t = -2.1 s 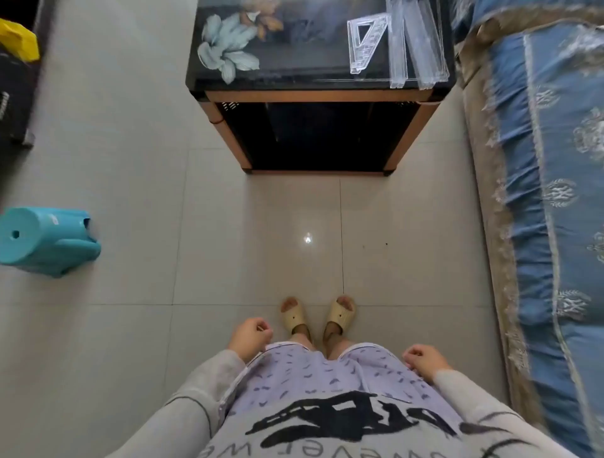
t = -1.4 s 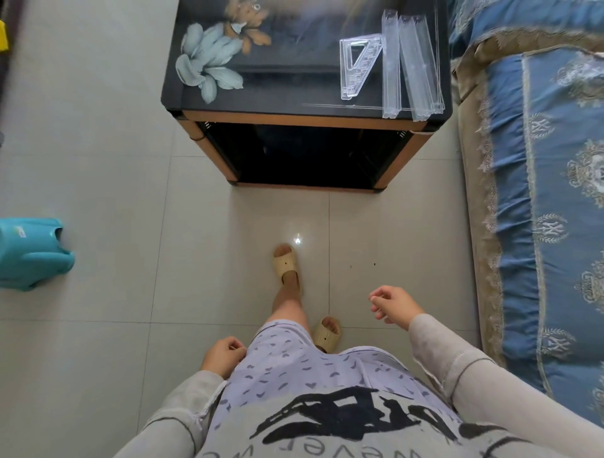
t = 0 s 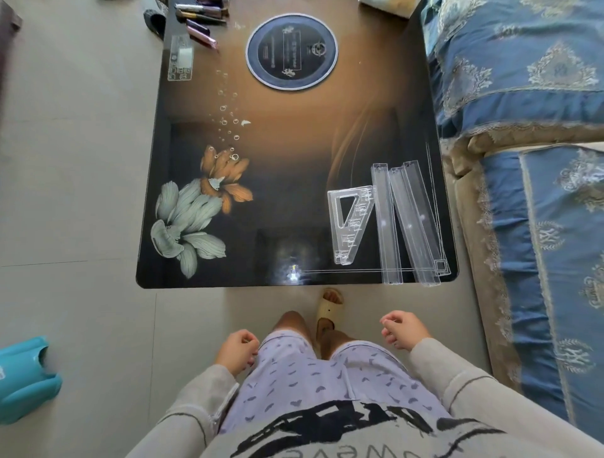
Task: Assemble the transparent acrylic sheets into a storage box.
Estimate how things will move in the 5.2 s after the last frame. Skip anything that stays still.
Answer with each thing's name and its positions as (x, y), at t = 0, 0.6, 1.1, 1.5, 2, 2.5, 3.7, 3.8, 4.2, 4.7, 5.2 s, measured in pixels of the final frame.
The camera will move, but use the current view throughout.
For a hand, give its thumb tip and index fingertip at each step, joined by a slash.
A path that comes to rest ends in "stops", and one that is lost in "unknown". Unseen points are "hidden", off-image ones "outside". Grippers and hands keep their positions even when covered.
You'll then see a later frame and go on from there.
clear triangular acrylic side panel: (349, 223) (349, 223) (352, 213) (353, 211) (348, 209) (272, 233) (257, 209) (257, 209) (255, 207) (251, 213) (247, 216)
long clear acrylic shelf strip: (387, 223) (387, 223) (383, 215) (382, 214) (385, 215) (388, 214) (329, 247) (329, 247) (323, 249) (319, 253) (307, 260)
left hand: (248, 346)/(255, 350) (334, 238)/(326, 232) (366, 220)/(345, 214) (372, 217)/(344, 211) (358, 210)/(344, 208) (272, 231)/(280, 231) (253, 210)/(259, 205) (252, 210)/(260, 204) (252, 210)/(260, 206) (260, 251)/(255, 256) (243, 250)/(230, 248)
right hand: (387, 323)/(380, 326) (385, 233)/(391, 219) (375, 223)/(387, 206) (378, 223)/(382, 213) (378, 225)/(380, 217) (379, 226)/(386, 211) (322, 257)/(307, 239) (324, 257)/(305, 238) (321, 258)/(294, 232) (316, 262)/(294, 238) (322, 242)/(320, 231)

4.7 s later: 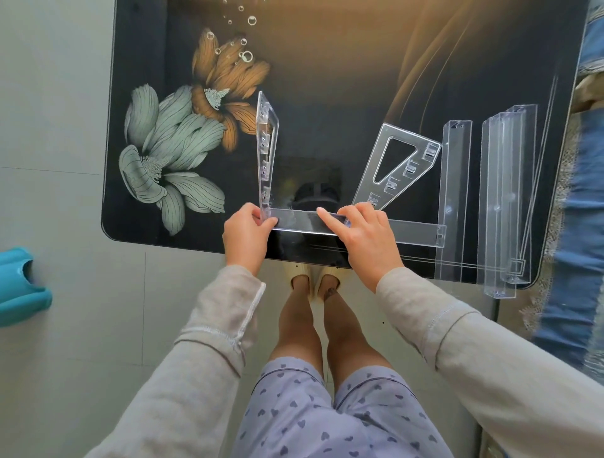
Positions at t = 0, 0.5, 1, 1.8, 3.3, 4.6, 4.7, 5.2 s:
clear triangular acrylic side panel: (266, 156) (260, 160) (259, 161) (262, 162) (244, 156) (253, 148) stops
clear triangular acrylic side panel: (394, 170) (394, 170) (395, 171) (408, 156) (430, 165) (446, 162) stops
long clear acrylic shelf strip: (355, 228) (339, 238) (335, 237) (335, 237) (330, 220) (341, 219) stops
long clear acrylic shelf strip: (453, 200) (453, 200) (453, 200) (453, 200) (453, 200) (453, 200) (456, 197) (468, 201)
left hand: (274, 215)/(266, 221) (250, 212)/(232, 205) (361, 192)/(359, 171) (392, 248)/(382, 210) (368, 229)/(370, 205) (330, 210)/(319, 184) (290, 197)/(266, 169) (252, 196)/(255, 190)
right hand: (350, 241)/(325, 204) (367, 218)/(365, 200) (404, 202)/(401, 193) (406, 183)/(404, 182) (429, 188)/(423, 182) (446, 200)/(467, 174) (442, 195)/(474, 169) (459, 195)/(478, 185)

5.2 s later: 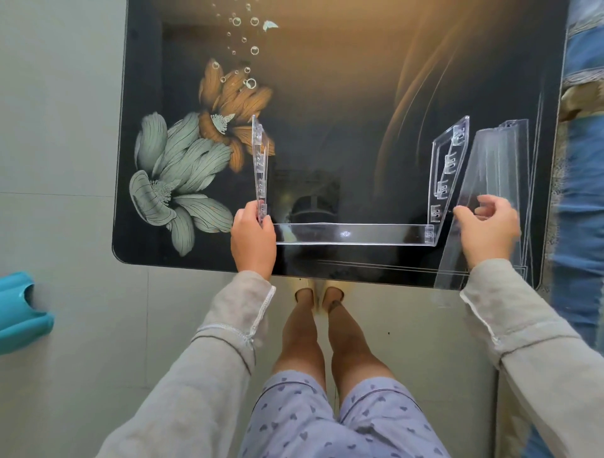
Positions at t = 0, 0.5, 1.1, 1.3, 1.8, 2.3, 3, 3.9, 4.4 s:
clear triangular acrylic side panel: (260, 172) (259, 172) (260, 168) (261, 169) (262, 168) (263, 166) (277, 176) stops
long clear acrylic shelf strip: (469, 212) (375, 242) (350, 215) (352, 213) (354, 213) (357, 213) (357, 213) (350, 214) (343, 215)
left hand: (261, 215)/(263, 209) (258, 220)/(262, 213) (257, 218)/(262, 205) (257, 216)/(262, 205) (262, 205)/(264, 215) (264, 202)/(260, 204) (430, 225)/(425, 193) (421, 224)/(418, 198) (417, 225)/(415, 199)
right hand: (460, 207)/(478, 196) (350, 241)/(350, 210) (330, 224)/(321, 194) (330, 222)/(322, 193) (334, 218)/(323, 192) (360, 222)/(357, 193) (445, 177)/(457, 154) (445, 180)/(436, 169) (440, 184)/(436, 171)

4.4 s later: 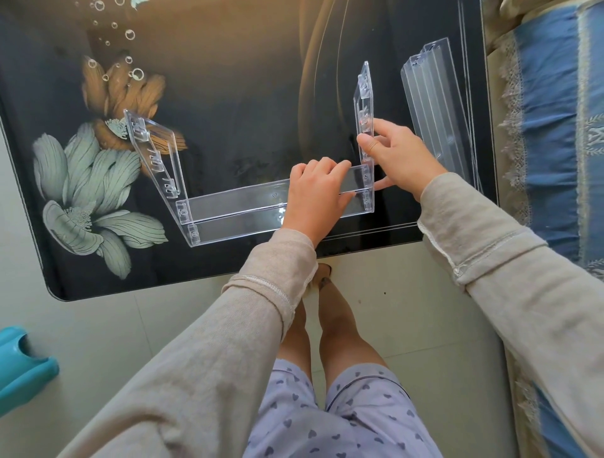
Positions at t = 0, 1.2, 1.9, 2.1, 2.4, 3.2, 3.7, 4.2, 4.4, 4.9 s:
clear triangular acrylic side panel: (364, 133) (375, 137) (375, 137) (375, 137) (375, 137) (375, 137) (375, 137) (384, 146) stops
long clear acrylic shelf strip: (276, 194) (290, 201) stops
long clear acrylic shelf strip: (435, 123) (438, 135) (415, 122) (318, 166) (292, 173) (295, 170) (283, 174) stops
left hand: (352, 186)/(345, 157) (192, 213)/(151, 187) (190, 216)/(195, 209) (191, 218)/(183, 194) (185, 215)/(181, 184) (183, 178)/(185, 189) (184, 177)/(185, 187) (174, 185)/(144, 168) (293, 179)/(281, 150) (374, 168)/(371, 132)
right hand: (360, 135)/(359, 121) (430, 154)/(437, 148) (410, 144)/(409, 151) (316, 182)/(312, 181) (291, 194)/(274, 191) (291, 199)/(279, 191) (341, 170)/(333, 156) (392, 156)/(384, 139) (392, 154)/(389, 137) (391, 127)/(384, 130)

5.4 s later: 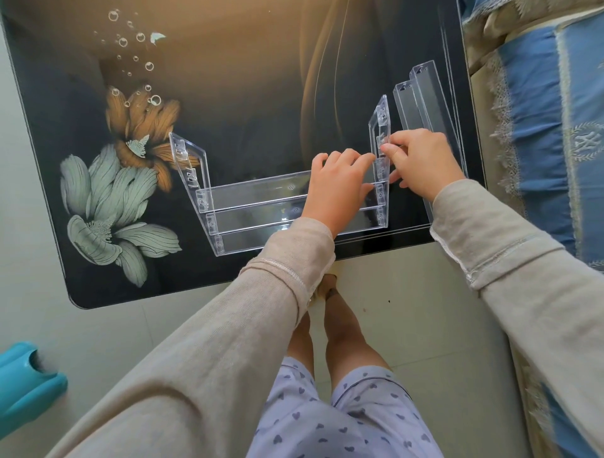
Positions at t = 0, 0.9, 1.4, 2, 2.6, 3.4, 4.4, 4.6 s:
clear triangular acrylic side panel: (195, 187) (195, 187) (195, 187) (195, 187) (186, 188) (188, 189) (166, 183) (165, 181)
long clear acrylic shelf strip: (439, 130) (439, 130) (439, 130) (439, 130) (439, 142) (455, 142) (299, 155) (298, 154)
left hand: (370, 179)/(369, 150) (367, 180)/(366, 153) (366, 179)/(366, 152) (237, 205)/(211, 182) (204, 207)/(207, 210) (212, 209)/(215, 214) (201, 197)/(191, 172) (202, 196)/(190, 171)
right hand: (384, 141)/(381, 148) (379, 143)/(379, 153) (381, 143)/(380, 153) (429, 147)/(434, 135) (431, 145)/(450, 135) (455, 140)/(455, 125) (258, 174)/(250, 142) (258, 173)/(248, 142)

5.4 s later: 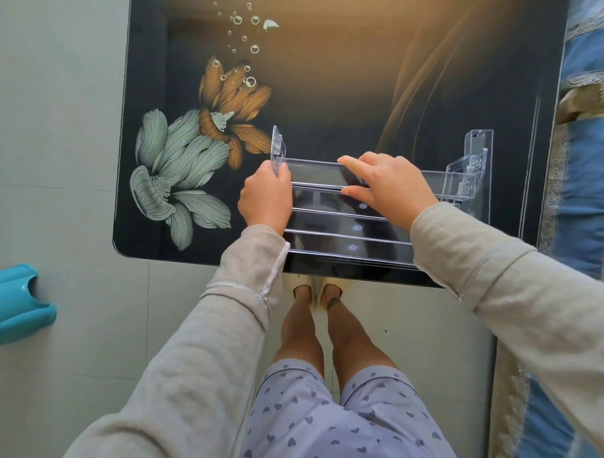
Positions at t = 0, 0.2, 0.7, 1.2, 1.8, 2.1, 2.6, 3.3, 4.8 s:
clear triangular acrylic side panel: (277, 165) (289, 162) (324, 171) (324, 171) (324, 171) (324, 171) (324, 171) (282, 156) (278, 151)
clear triangular acrylic side panel: (464, 189) (464, 189) (459, 206) stops
long clear acrylic shelf strip: (377, 179) (375, 179) (368, 181) (361, 181) (360, 184) (360, 183) (370, 184) stops
long clear acrylic shelf strip: (478, 203) (478, 203) (478, 203) (478, 203) (478, 203) (478, 203) (478, 203) (522, 157) (380, 163)
left hand: (279, 161)/(279, 178) (277, 161)/(278, 180) (285, 164)/(260, 140) (452, 193)/(452, 161) (444, 193)/(447, 166) (441, 194)/(446, 167) (325, 169)/(308, 134) (275, 162)/(279, 158) (274, 136)/(275, 153)
right hand: (341, 184)/(339, 152) (356, 187)/(359, 152) (461, 211)/(476, 191) (463, 208)/(455, 206) (462, 206)/(458, 196) (462, 207)/(455, 200) (497, 210)/(504, 199) (513, 168)/(533, 152) (369, 166)/(348, 127)

